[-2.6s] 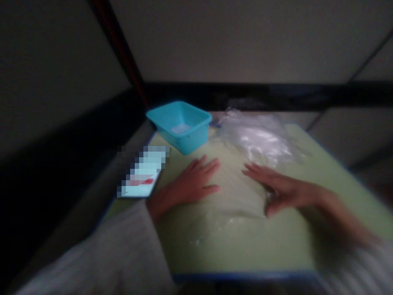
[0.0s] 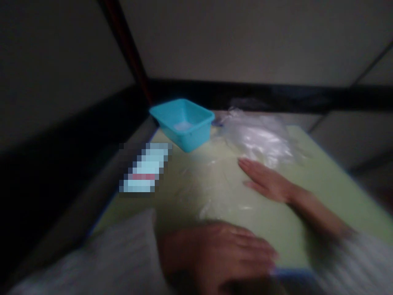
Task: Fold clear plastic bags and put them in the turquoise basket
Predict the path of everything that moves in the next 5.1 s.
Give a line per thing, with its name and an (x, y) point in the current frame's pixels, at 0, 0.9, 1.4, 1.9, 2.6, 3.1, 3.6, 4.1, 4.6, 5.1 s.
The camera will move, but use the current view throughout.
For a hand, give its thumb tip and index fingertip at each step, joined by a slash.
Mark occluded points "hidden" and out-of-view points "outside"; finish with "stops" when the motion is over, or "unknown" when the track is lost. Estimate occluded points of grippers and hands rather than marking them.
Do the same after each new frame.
clear plastic bag: (228, 201) (231, 196) (231, 197) (231, 199) (231, 198) (231, 196) (232, 195) (231, 191) (233, 187) (234, 188)
right hand: (247, 186)/(238, 163) (233, 259)/(207, 221) (244, 241)/(220, 206) (250, 193)/(238, 169) (251, 184)/(242, 162) (242, 188)/(236, 163) (240, 193)/(235, 165) (246, 186)/(243, 161) stops

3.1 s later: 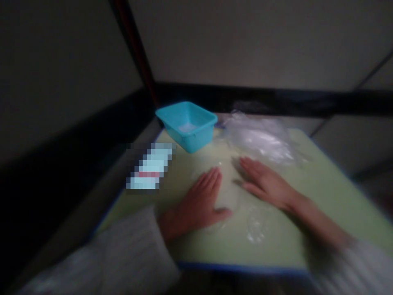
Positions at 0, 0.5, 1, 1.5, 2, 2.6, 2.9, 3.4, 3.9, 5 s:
clear plastic bag: (232, 197) (233, 196) (232, 191) (235, 188) (235, 189) (234, 195) (232, 199) stops
left hand: (229, 214)/(223, 176) (231, 216)/(225, 179) (229, 214)/(226, 177) (226, 210)/(224, 177) (228, 210)/(227, 176) (226, 205)/(226, 171) (217, 180)/(218, 163) (217, 183)/(217, 164) (211, 168)/(209, 159) (212, 168)/(216, 165)
right hand: (242, 189)/(237, 164) (241, 194)/(236, 166) (247, 187)/(244, 162) (244, 187)/(244, 163) (247, 187)/(245, 163) (244, 193)/(245, 164) (230, 192)/(230, 166) (247, 183)/(248, 162) (249, 179)/(249, 163) (246, 184)/(243, 171)

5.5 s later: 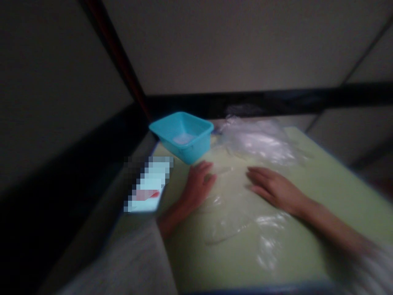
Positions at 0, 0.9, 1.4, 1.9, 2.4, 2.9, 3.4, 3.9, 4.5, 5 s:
clear plastic bag: (236, 208) (237, 209) (237, 208) (238, 209) (238, 210) (237, 212) (227, 213) (228, 209) (231, 206) (236, 204)
left hand: (213, 175)/(216, 168) (229, 198)/(233, 179) (230, 204)/(230, 180) (235, 212)/(236, 184) (220, 187)/(216, 175) (217, 183)/(215, 166) (216, 183)/(219, 169) (240, 210)/(242, 204) (278, 292)/(281, 254) outside/(264, 268)
right hand: (251, 190)/(246, 176) (242, 200)/(232, 175) (242, 195)/(233, 172) (243, 193)/(235, 171) (260, 193)/(247, 184) (261, 214)/(245, 205) (261, 252)/(240, 239) (257, 186)/(243, 180) (240, 190)/(230, 174) (249, 179)/(242, 174)

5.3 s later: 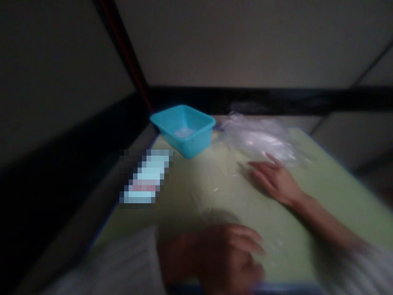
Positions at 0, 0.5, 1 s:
left hand: outside/(251, 278) outside/(254, 273) (198, 171)/(199, 165)

